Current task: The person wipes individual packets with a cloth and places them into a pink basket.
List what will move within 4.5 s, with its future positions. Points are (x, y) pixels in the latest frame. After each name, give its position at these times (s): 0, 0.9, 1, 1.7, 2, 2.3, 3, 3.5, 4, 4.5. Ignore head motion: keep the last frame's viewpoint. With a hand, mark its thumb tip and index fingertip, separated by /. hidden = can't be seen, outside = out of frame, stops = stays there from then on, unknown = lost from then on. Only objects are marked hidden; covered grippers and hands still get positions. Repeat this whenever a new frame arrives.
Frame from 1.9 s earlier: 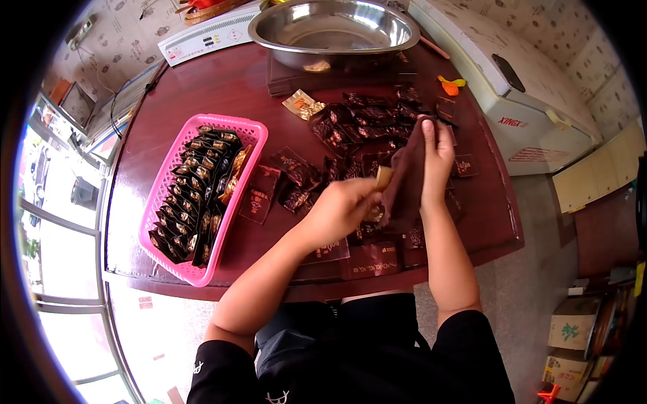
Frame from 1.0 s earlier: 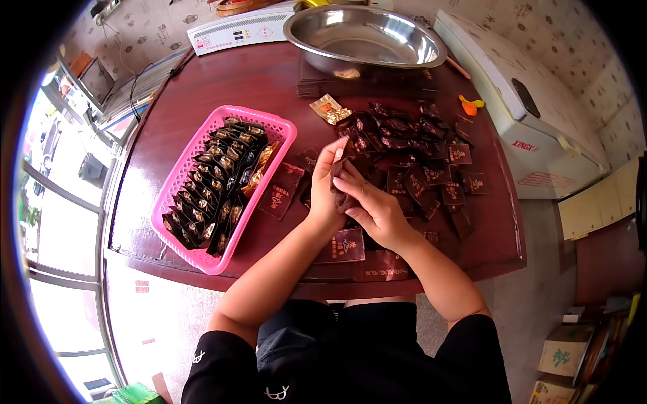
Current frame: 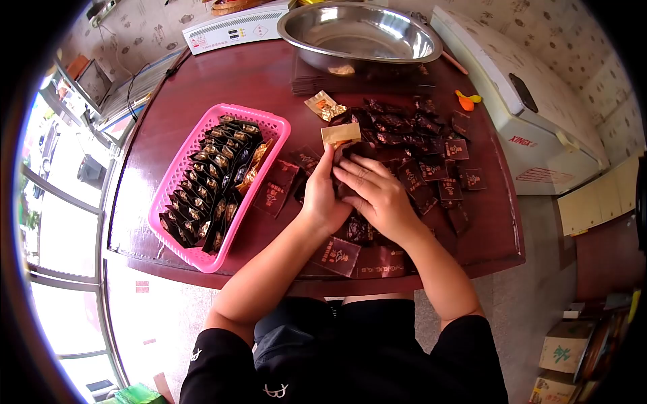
dark brown cloth: (345, 177) (380, 159) (359, 192) (377, 190) (380, 187) (390, 186) (375, 169) (362, 173) stops
gold foil packet: (341, 141) (323, 146) (323, 140) (350, 152) (362, 157) (363, 161) (332, 146) (244, 162) stops
left hand: (321, 144)/(351, 140) (293, 135)/(333, 120) (299, 137)/(339, 123) (371, 174)/(367, 144) (368, 169)/(361, 148) (368, 166)/(362, 154) (334, 133)/(331, 118) (239, 141)/(235, 135) (250, 143)/(248, 131) (258, 156)/(267, 137)
right hand: (347, 198)/(336, 169) (398, 160)/(400, 143) (365, 192)/(355, 176) (386, 168)/(382, 157) (376, 165)/(384, 145) (382, 159)/(393, 154) (376, 175)/(380, 151) (369, 183)/(368, 160) stops

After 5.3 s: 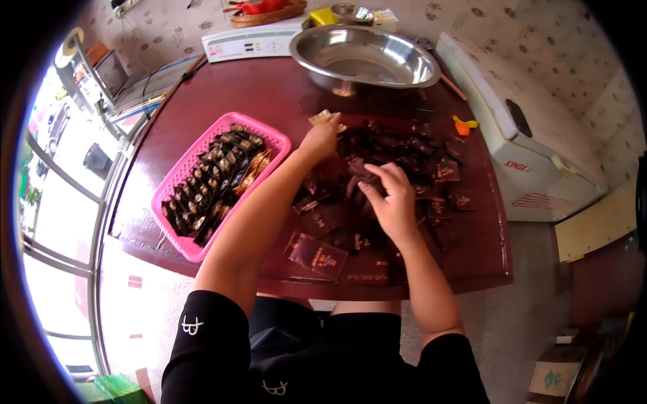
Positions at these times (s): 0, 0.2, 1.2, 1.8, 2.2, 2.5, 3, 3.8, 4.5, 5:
dark brown cloth: (363, 179) (362, 188) (353, 163) (398, 170) (338, 178) (358, 172) (379, 178) (367, 176) (404, 178) (345, 189)
gold foil packet: (326, 120) (327, 126) hidden (389, 214) (322, 142) (322, 147) (343, 160) (337, 176) (357, 192) (322, 164)
left hand: (332, 140)/(339, 115) (330, 151)/(340, 130) (350, 183)/(356, 156) (372, 233)/(396, 197) (312, 155)/(342, 149) (311, 151)/(340, 143) (341, 168)/(347, 153) (324, 164)/(351, 158) (340, 170)/(374, 176) (301, 151)/(343, 146)
right hand: (360, 184)/(367, 167) (365, 178)/(373, 168) (348, 199)/(352, 166) (428, 157)/(402, 154) (332, 213)/(332, 194) (352, 193)/(353, 179) (355, 185)/(364, 178) (356, 184)/(364, 165) (428, 165)/(406, 159) (350, 213)/(339, 201)

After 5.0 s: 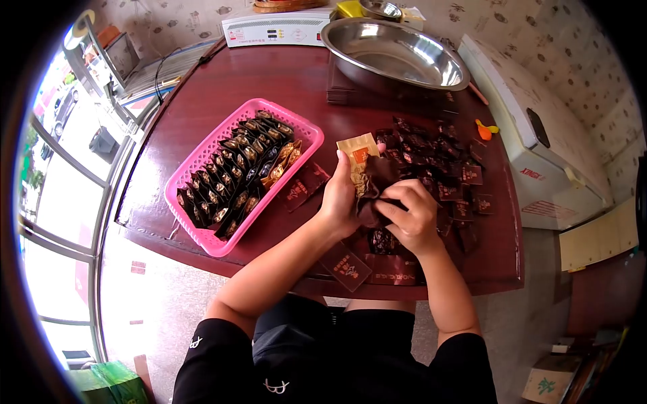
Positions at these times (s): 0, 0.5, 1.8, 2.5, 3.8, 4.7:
dark brown cloth: (376, 188) (403, 201) (364, 216) (364, 216) (364, 216) (428, 191)
gold foil packet: (359, 162) (349, 175) (235, 189) (216, 223) (247, 218) (247, 218)
left hand: (340, 147)/(382, 145) (360, 176)/(366, 161) (224, 225)/(219, 215) (219, 217)/(216, 208) (245, 241)/(242, 212) (360, 206)/(364, 182)
right hand: (386, 214)/(378, 202) (390, 189)/(400, 175) (261, 173)/(248, 165) (241, 219)/(230, 211) (353, 182)/(354, 166) (455, 184)/(442, 163)

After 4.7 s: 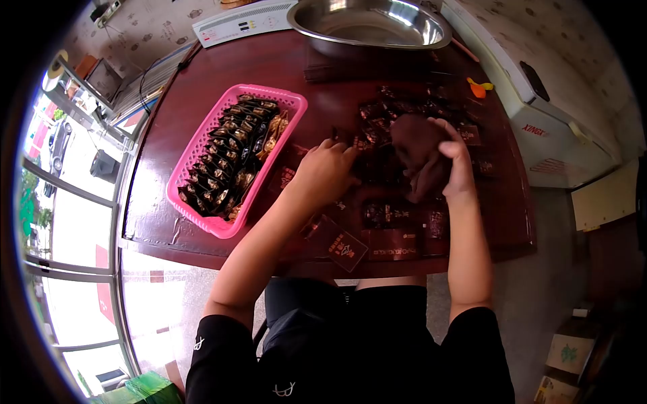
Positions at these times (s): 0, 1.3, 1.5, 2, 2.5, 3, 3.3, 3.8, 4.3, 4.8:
dark brown cloth: (421, 154) (335, 156) (328, 188) (352, 158) (338, 171) (380, 183) (383, 154) (380, 174) (377, 172) (380, 168)
dark brown foil packet: (349, 162) (357, 145) (330, 145) (343, 171) (330, 138) (350, 164) (356, 162) (365, 169) (357, 162) (349, 149)
left hand: (351, 179)/(352, 154) (327, 134)/(354, 127) (305, 124)/(335, 116) (326, 133)/(359, 143) (327, 134)/(343, 131) (322, 131)/(335, 126) (322, 132)/(346, 122) (355, 149)/(371, 138) (344, 141)/(370, 133) (333, 134)/(360, 126)
right hand: (445, 142)/(429, 122) (342, 195)/(327, 172) (352, 207)/(337, 200) (367, 173)/(351, 155) (352, 190)/(335, 179) (376, 157)/(363, 143) (373, 161)/(379, 139) (391, 159)/(381, 139) (390, 163)/(378, 142) (384, 168)/(378, 148)

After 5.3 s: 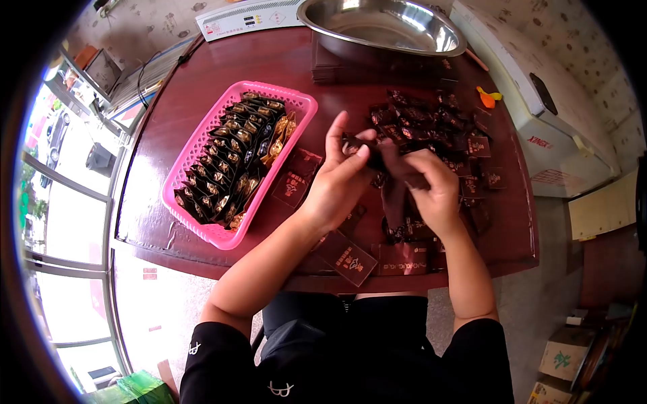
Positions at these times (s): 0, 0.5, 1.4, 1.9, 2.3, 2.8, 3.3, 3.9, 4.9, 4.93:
dark brown cloth: (395, 180) (414, 167) (403, 183) (400, 185) (394, 188) (393, 189) (397, 188) (401, 187) (429, 136) (431, 136)
dark brown foil packet: (362, 149) (389, 171) (198, 179) (248, 191) (272, 210) (272, 202) (266, 204) (254, 205) stops
pink plastic basket: (239, 163) (239, 163) (253, 154) (286, 144) stops
left hand: (358, 148)/(348, 113) (385, 184)/(374, 163) (187, 179)/(190, 181) (238, 194)/(238, 184) (261, 220)/(256, 205) (261, 202)/(256, 199) (258, 225)/(260, 190) (339, 269)/(353, 237) (418, 162)/(434, 165) (421, 164)/(435, 169)
right hand: (403, 181)/(402, 161) (410, 159)/(413, 143) (406, 160)/(409, 151) (397, 168)/(402, 155) (391, 172)/(395, 160) (389, 176)/(393, 162) unknown

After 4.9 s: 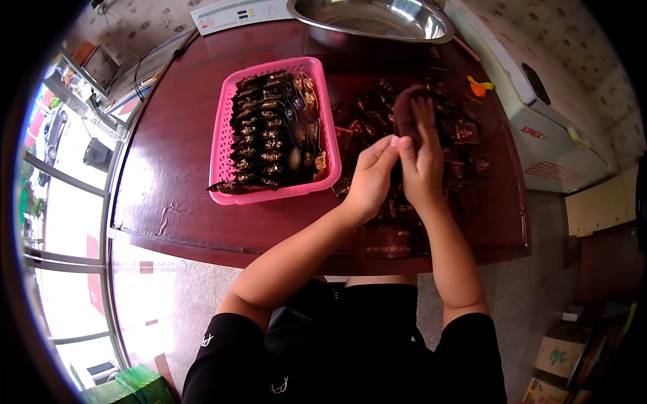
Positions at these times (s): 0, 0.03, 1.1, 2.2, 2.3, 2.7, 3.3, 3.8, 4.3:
dark brown cloth: (407, 116) (410, 116) (418, 145) (447, 142) (419, 133) (407, 125) (384, 130) (388, 132) (441, 144)
flat maroon packet: hidden hidden (382, 130) (396, 119) (375, 111) (388, 110) (377, 99) (346, 97) hidden
left hand: (398, 142)/(414, 145) (401, 145)/(416, 149) (363, 121)/(380, 118) (377, 130)/(383, 101) (358, 121)/(363, 93) (380, 132)/(394, 114) (362, 129)/(386, 106) (370, 121)/(324, 90) (393, 148)/(410, 116)
right hand: (399, 135)/(414, 100) (405, 132)/(421, 98) (448, 116)/(415, 107) (483, 132)/(477, 118) (413, 156)/(431, 108) (402, 143)/(416, 103) (380, 162)/(391, 114) (378, 165)/(391, 114) (425, 143)/(440, 125)

